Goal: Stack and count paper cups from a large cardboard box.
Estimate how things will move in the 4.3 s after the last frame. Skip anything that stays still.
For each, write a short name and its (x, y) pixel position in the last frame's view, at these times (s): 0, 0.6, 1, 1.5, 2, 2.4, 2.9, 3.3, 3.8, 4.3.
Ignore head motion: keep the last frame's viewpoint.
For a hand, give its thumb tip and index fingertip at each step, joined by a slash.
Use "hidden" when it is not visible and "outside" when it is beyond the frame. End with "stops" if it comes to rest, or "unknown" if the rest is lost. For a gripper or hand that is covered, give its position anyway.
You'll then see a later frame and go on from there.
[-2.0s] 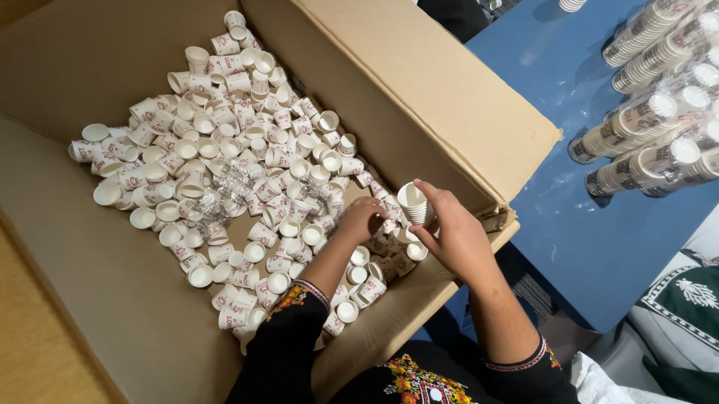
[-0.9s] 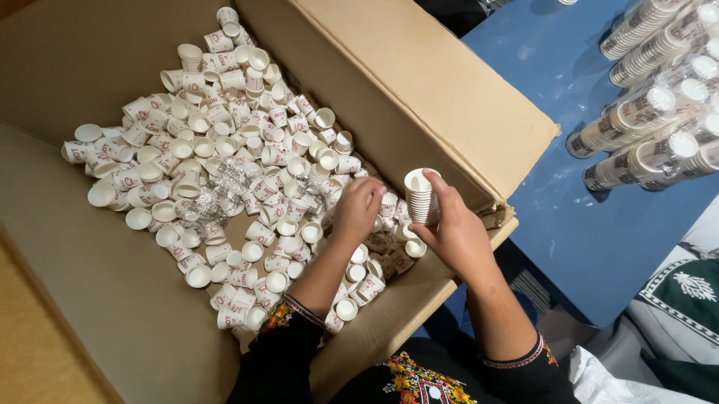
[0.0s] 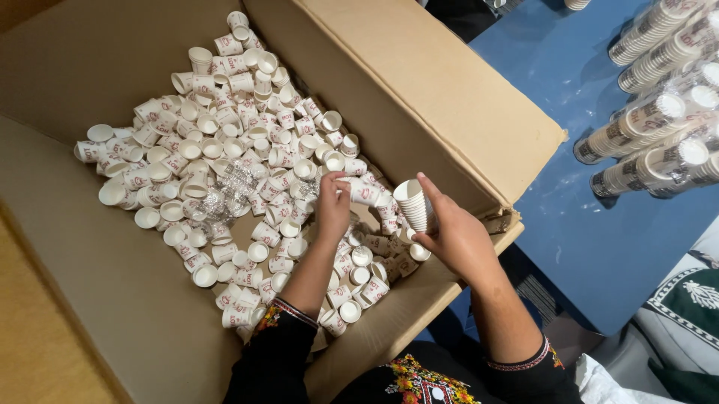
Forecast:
tall stack of white paper cups: (416, 206) (412, 205) (422, 196) (405, 224) (405, 231) (416, 203) (414, 206) (402, 217) (405, 224) (424, 199)
white paper cup with red print: hidden hidden hidden (371, 189) (392, 213) hidden hidden hidden hidden hidden
white paper cup with red print: hidden hidden hidden hidden hidden hidden hidden (360, 177) (393, 204) hidden
left hand: (350, 190)/(346, 176) (386, 190)/(381, 169) (373, 216)/(372, 200) (380, 201)/(359, 174) (385, 234)/(397, 203) (397, 215)/(397, 200) (394, 227)/(392, 221) (350, 182)/(353, 180) (394, 208)/(394, 205) (409, 231)/(404, 214)
right hand: (414, 241)/(423, 174) (414, 243)/(418, 179) (415, 235)/(434, 167) (414, 260)/(403, 189) (418, 269)/(400, 194) (410, 244)/(426, 171) (412, 244)/(423, 172) (422, 245)/(400, 191) (418, 255)/(401, 191) (413, 238)/(441, 168)

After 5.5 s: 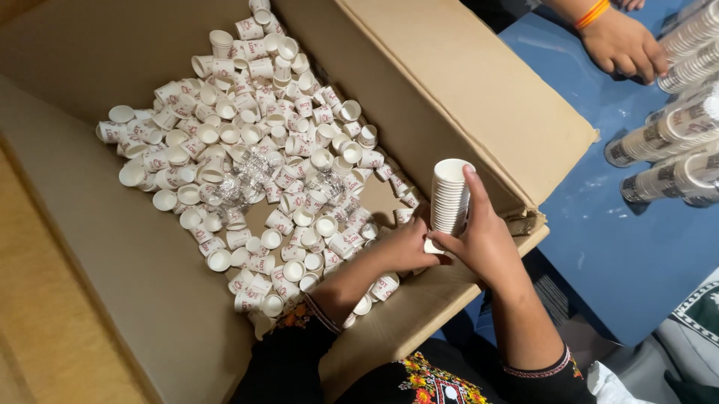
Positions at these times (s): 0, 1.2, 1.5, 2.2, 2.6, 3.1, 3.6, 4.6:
tall stack of white paper cups: (449, 200) (424, 223) (426, 217) (514, 181) (524, 189) (518, 188) (506, 182) (453, 196)
clear plastic sleeve: (230, 189) (230, 189) (219, 180) (418, 167) (464, 199) (438, 223) (459, 219) (442, 221)
left hand: (441, 252)/(430, 204) (400, 208)/(402, 172) (240, 202)/(223, 184) (408, 181)/(402, 156) (433, 245)/(438, 220) (430, 206)/(430, 198) (434, 228)/(438, 218) (429, 208)/(420, 202)
right hand: (431, 233)/(477, 165) (428, 261)/(421, 187) (425, 255)/(427, 187) (507, 194)/(583, 158) (538, 197)/(563, 158) (519, 200)/(560, 158) (499, 195)/(572, 158) (437, 231)/(488, 170)

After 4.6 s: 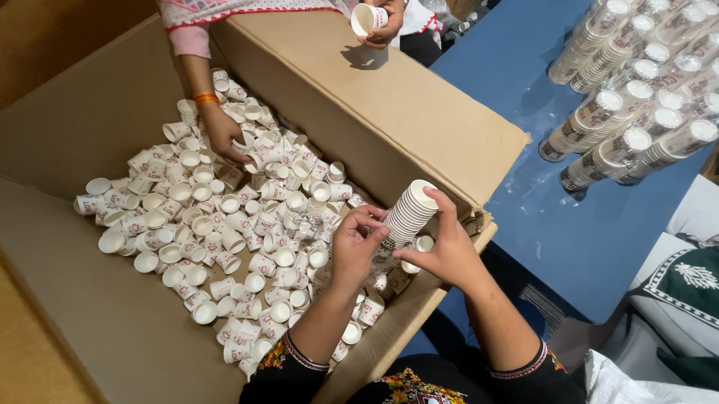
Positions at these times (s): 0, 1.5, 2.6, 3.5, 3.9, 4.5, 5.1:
tall stack of white paper cups: (407, 217) (379, 230) (410, 269) (471, 253) (571, 259) (567, 146) (571, 143)
clear plastic sleeve: (390, 241) (379, 236) (412, 263) (483, 254) (581, 259) (572, 146) (575, 143)
plastic-wrapped cup stack: (581, 127) (581, 127) (581, 127) (581, 127) (581, 127) (581, 127) (596, 105)
left hand: (390, 231)/(380, 227) (392, 247)/(381, 214) (396, 247)/(381, 221) (451, 301)/(453, 297) (541, 267)/(554, 224) (551, 180)/(526, 134) (550, 170)/(528, 127)
right hand: (396, 251)/(429, 189) (387, 261)/(384, 219) (411, 236)/(416, 208) (473, 194)/(466, 192) (530, 228)/(527, 213) (587, 195)/(669, 172) (606, 170)/(638, 152)

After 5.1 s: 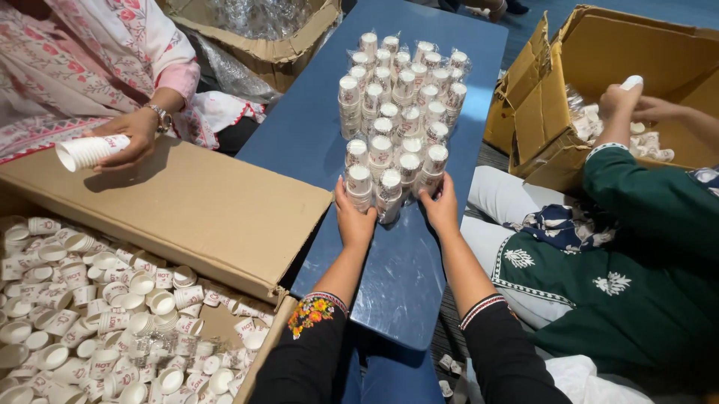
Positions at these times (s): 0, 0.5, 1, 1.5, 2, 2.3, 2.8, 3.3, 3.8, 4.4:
plastic-wrapped cup stack: (430, 172) (430, 173) (410, 184) (410, 184) (410, 184) (410, 184) hidden hidden hidden hidden
left hand: (373, 208)/(337, 177) (376, 201)/(339, 169) (363, 187)/(333, 179) (178, 376)/(165, 361) (193, 381)/(188, 369) (216, 381)/(213, 364) (239, 398)/(237, 370) (221, 370)/(226, 367) (213, 363)/(208, 361) (202, 357)/(207, 341)
right hand: (421, 190)/(438, 168) (424, 199)/(451, 164) (438, 208)/(456, 187) (357, 269)/(359, 254) (195, 403)/(184, 377) (200, 398)/(191, 368) (197, 395)/(190, 363) (203, 389)/(194, 360) outside/(167, 371) (201, 385)/(197, 338)

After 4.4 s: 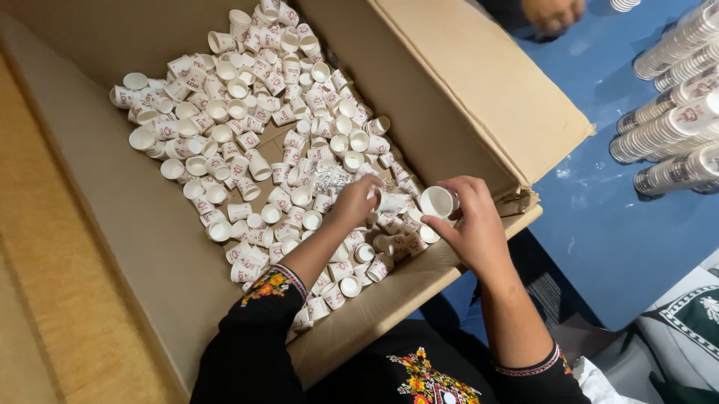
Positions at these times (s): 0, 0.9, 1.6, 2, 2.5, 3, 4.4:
stack of white paper cups: (439, 202) (419, 204) (431, 205) (436, 207) (430, 221) (426, 210) (431, 209)
white paper cup with red print: (392, 202) (408, 201) hidden hidden hidden hidden hidden
left hand: (373, 199)/(381, 190) (403, 207)/(424, 179) (360, 242)/(355, 234) (393, 201)/(402, 176) (410, 195)/(410, 169) (363, 201)/(361, 184) (338, 208)/(340, 196)
right hand: (424, 217)/(443, 179) (427, 225)/(427, 191) (425, 226)/(432, 183) (433, 225)/(439, 186) (422, 241)/(415, 200) (422, 232)/(428, 186) (422, 233)/(433, 186)

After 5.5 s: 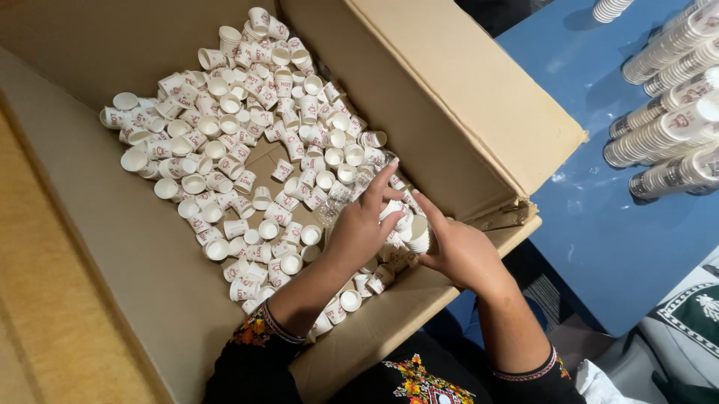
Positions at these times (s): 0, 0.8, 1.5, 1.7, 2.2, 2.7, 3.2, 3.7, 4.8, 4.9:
stack of white paper cups: (419, 232) (422, 222) (417, 224) (416, 225) (412, 237) (410, 234) (413, 229) (431, 216) (456, 204) (461, 204)
white paper cup with red print: hidden hidden hidden (359, 208) (399, 227) hidden hidden hidden hidden hidden
white paper cup with red print: hidden hidden (324, 225) (339, 232) (390, 259) (388, 208) hidden hidden hidden hidden
left hand: (404, 216)/(389, 164) (290, 214)/(277, 195) (327, 188)/(336, 177) (350, 214)/(352, 198) (394, 240)/(403, 219) (397, 212)/(390, 162) (392, 196)/(366, 147) (370, 227)/(353, 200) (419, 244)/(425, 203) (431, 240)/(435, 199)
right hand: (420, 263)/(419, 190) (413, 250)/(421, 197) (420, 257)/(426, 190) (420, 257)/(421, 196) (413, 266)/(410, 200) (421, 269)/(410, 203) (417, 270)/(414, 201) (420, 254)/(450, 183) (435, 230)/(500, 181) (435, 231)/(499, 181)

